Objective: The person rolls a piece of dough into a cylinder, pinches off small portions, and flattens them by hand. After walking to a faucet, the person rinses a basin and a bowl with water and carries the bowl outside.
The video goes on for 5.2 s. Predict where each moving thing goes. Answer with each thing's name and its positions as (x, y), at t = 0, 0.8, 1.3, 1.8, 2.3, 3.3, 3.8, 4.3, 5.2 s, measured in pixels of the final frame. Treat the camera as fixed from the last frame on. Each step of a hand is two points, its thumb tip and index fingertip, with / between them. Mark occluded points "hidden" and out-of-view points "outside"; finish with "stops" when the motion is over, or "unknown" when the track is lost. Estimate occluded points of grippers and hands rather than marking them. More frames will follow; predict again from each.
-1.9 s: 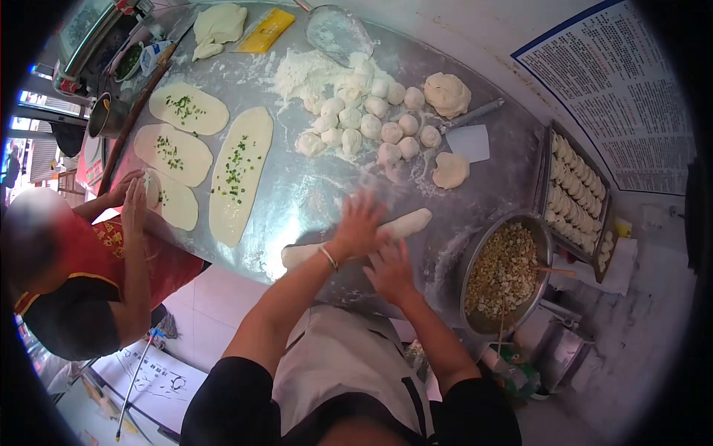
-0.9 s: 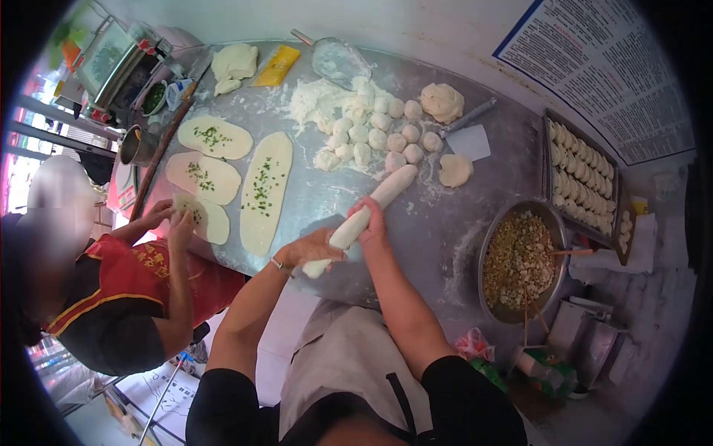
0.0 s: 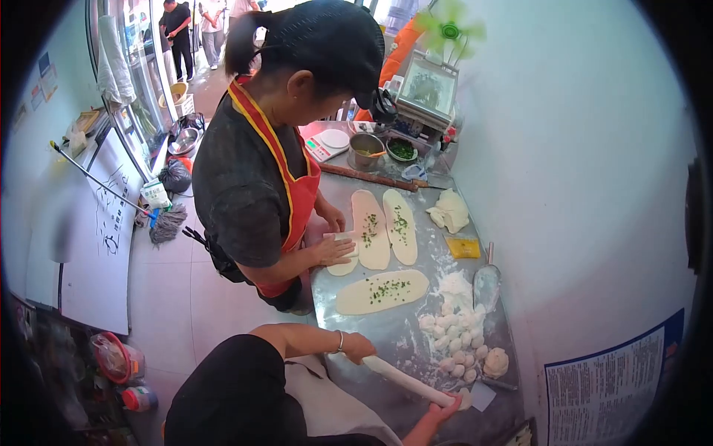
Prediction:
long dough log: (403, 379) (386, 369) (393, 369) (383, 366) (383, 364) (381, 360) stops
small dough piece: hidden hidden hidden (413, 402) (447, 390) stops
left hand: (357, 363)/(366, 358) (392, 395)/(417, 378) (414, 401)/(433, 386) (412, 401)/(412, 395) (397, 390)/(415, 379) (397, 391)/(412, 380) (393, 390)/(404, 380) (398, 392)/(407, 382) (387, 388)/(402, 376)
right hand: (463, 396)/(454, 398) (419, 394)/(431, 391) (418, 398)/(428, 392) (418, 396)/(426, 394) (428, 395)/(438, 388) (438, 386)/(446, 380) (396, 386)/(405, 383) (432, 394)/(442, 389) (391, 384)/(397, 377)

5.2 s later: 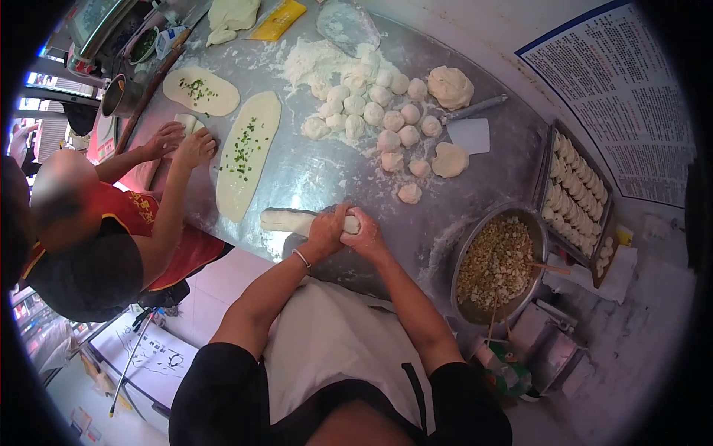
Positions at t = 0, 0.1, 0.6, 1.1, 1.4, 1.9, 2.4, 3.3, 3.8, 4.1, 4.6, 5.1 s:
long dough log: (306, 222) (307, 222) (303, 218) (299, 220) (296, 221) (306, 220) (292, 225) (296, 225) (284, 228) (316, 229) stops
small dough piece: hidden hidden hidden hidden (346, 219) (357, 149) stops
small dough piece: hidden hidden hidden hidden hidden hidden (328, 222) (313, 195) stops
small dough piece: hidden hidden hidden hidden hidden hidden hidden hidden (329, 218) (324, 152) stops
left hand: (350, 232)/(349, 207) (354, 231)/(350, 206) (348, 233)/(346, 202) (340, 234)/(335, 201) (345, 228)/(337, 202) (324, 238)/(324, 204) (332, 235)/(326, 217) (320, 233)/(313, 201) (322, 227)/(314, 209) (321, 244)/(312, 205) (317, 243)/(313, 212) (320, 240)/(311, 220)
right hand: (342, 234)/(344, 216) (342, 230)/(345, 211) (377, 216)/(375, 195) (330, 228)/(332, 211) (336, 227)/(336, 216) (330, 229)/(331, 208) (325, 229)/(326, 217) (315, 232)/(316, 213) (308, 227)/(309, 216) (312, 184)/(310, 164) (317, 244)/(317, 222) (308, 243)/(310, 223)

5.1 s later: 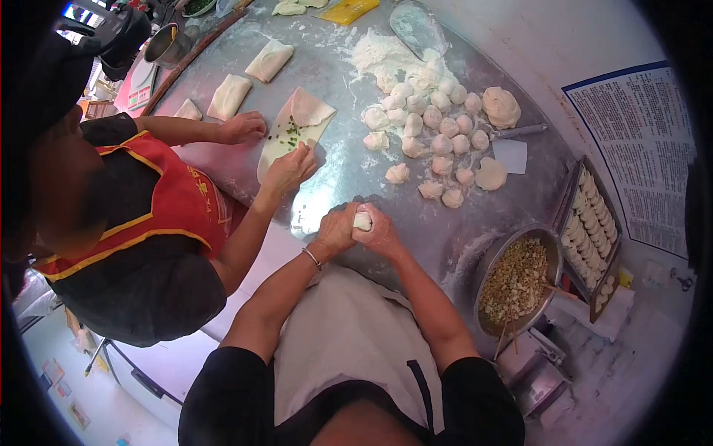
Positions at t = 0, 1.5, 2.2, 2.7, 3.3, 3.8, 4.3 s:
long dough log: (358, 221) (374, 237) (369, 225) (392, 235) (390, 214) hidden hidden
left hand: (363, 228)/(357, 207) (368, 246)/(370, 228) (370, 198)/(378, 215) (386, 250)/(374, 218) (405, 191)/(401, 172) (359, 280)/(360, 274) (291, 387)/(290, 387)
right hand: (354, 228)/(358, 210) (367, 247)/(373, 229) (415, 249)/(425, 227) (391, 246)/(401, 225) (456, 233)/(459, 209) (431, 239)/(432, 225) (281, 292)/(279, 289)

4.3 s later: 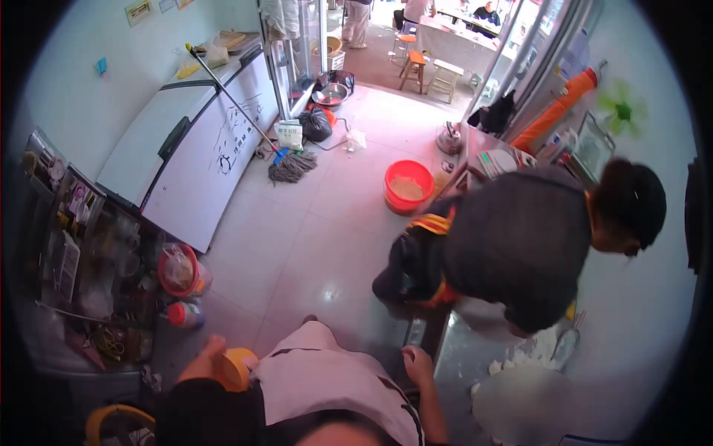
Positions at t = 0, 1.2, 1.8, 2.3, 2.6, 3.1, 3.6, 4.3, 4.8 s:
stainless steel bowl: hidden (324, 50) (324, 50) (324, 50) (324, 50) (324, 50) (324, 50) (325, 48) (350, 33)
left hand: (225, 348)/(222, 345) (253, 171)/(250, 175) (375, 36)/(376, 38) (331, 61)/(330, 64) (375, 15)/(374, 17) (349, 30)/(349, 32) (338, 41)/(338, 42) (333, 48)/(333, 51) (360, 33)/(360, 35)
right hand: (407, 353)/(406, 350) (394, 73)/(393, 74) (422, 98)/(420, 99) (405, 19)/(404, 19) (412, 45)/(412, 46) (386, 7)/(386, 8) (385, 21)/(386, 21) (391, 19)/(391, 22) (376, 14)/(377, 16)

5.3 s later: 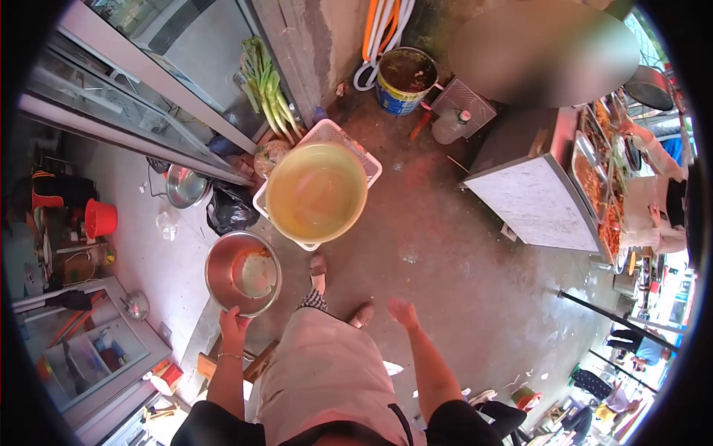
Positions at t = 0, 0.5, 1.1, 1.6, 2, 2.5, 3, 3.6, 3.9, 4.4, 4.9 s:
stainless steel bowl: (243, 274) (248, 246) (286, 158) (345, 62) outside (478, 28) (473, 1) outside outside outside outside
yellow plastic basin: (316, 192) (317, 191) (431, 137) (465, 86) (470, 51) (465, 36) (464, 20) (434, 3) outside outside outside
left hand: (237, 305)/(232, 301) (240, 282)/(236, 275) (269, 200)/(265, 198) (302, 93)/(304, 98) outside/(367, 6) (445, 7)/(431, 14) outside outside outside outside outside
right hand: (388, 307)/(388, 306) (342, 217)/(345, 220) (465, 176)/(464, 179) (511, 118)/(510, 121) (512, 79)/(510, 82) (525, 65)/(521, 68) (524, 39)/(518, 42) outside outside outside outside

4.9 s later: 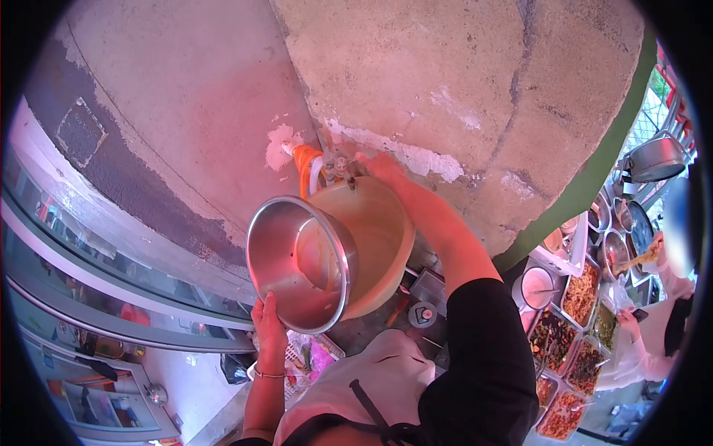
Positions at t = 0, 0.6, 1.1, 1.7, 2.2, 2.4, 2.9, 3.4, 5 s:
stainless steel bowl: (299, 265) (300, 266) (294, 269) (277, 307) (241, 350) (231, 370) (247, 392) (255, 405) (181, 437)
yellow plastic basin: (349, 248) (349, 249) (343, 252) (319, 338) (340, 349) (324, 363) (261, 399) (176, 426) (166, 365)
left hand: (267, 292)/(279, 287) (266, 292)/(275, 291) (257, 291)/(266, 291) (243, 315)/(250, 315) (215, 360)/(221, 358) (210, 381)/(215, 380) (232, 401)/(235, 407) (241, 406)/(246, 406) outside
right hand: (357, 157)/(376, 161) (360, 158)/(354, 155) (355, 171)/(354, 175) (376, 335)/(374, 329) (388, 376)/(395, 365) (380, 385)/(385, 375) (325, 391)/(322, 371) (212, 437)/(189, 414) (181, 364)/(185, 362)

